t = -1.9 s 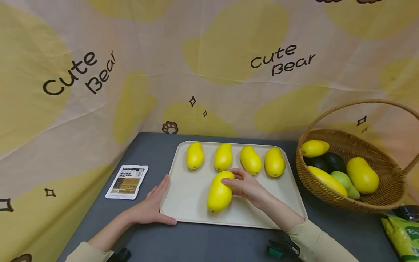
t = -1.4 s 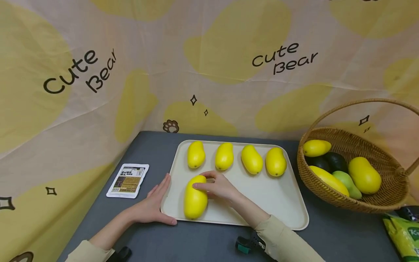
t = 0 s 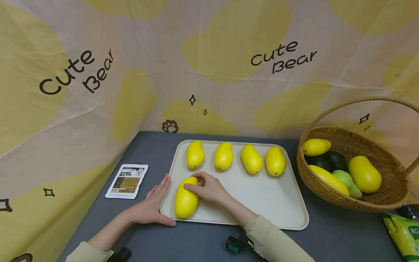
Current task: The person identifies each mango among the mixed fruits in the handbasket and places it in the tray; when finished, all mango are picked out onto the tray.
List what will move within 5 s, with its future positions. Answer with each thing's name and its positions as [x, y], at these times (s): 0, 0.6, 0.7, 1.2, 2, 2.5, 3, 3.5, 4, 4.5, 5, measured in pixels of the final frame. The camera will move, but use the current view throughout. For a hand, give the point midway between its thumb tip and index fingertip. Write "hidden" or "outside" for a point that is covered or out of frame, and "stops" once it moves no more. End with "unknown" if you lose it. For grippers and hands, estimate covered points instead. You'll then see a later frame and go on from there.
yellow mango: [316, 147] [316, 147] [316, 147] [316, 147] [316, 147] [315, 147] [314, 146] [316, 146] [331, 142] [309, 162] [264, 184]
right hand: [185, 182] [188, 180] [190, 180] [213, 182] [306, 147] [312, 142] [306, 144] [310, 143] [327, 140] [304, 166] [258, 189]

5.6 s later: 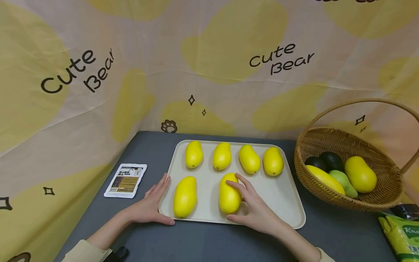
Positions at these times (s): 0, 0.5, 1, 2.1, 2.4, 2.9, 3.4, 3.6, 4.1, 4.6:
yellow mango: [230, 194] [219, 197] stops
yellow mango: [326, 180] [326, 180] [326, 180] [326, 180] [326, 180] [326, 180] [325, 179] [325, 178] [330, 160] [284, 176]
right hand: [224, 200] [212, 205] [212, 206] [227, 196] [254, 187] [312, 164] [317, 177] [316, 176] [323, 155] [280, 176]

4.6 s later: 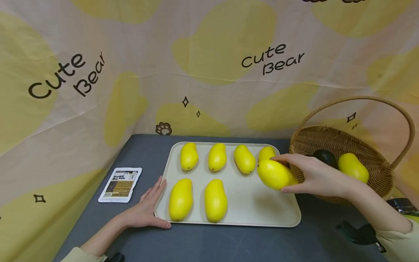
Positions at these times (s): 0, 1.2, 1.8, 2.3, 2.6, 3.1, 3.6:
yellow mango: [277, 175] [246, 201] stops
right hand: [274, 175] [245, 206] [238, 207] stops

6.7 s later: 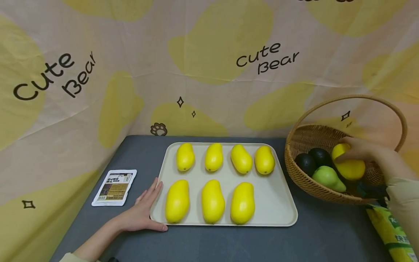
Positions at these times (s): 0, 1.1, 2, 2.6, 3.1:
yellow mango: [348, 162] [304, 174] [276, 201] [275, 205] hidden
right hand: [337, 152] [303, 156] [273, 186] [270, 189] unknown

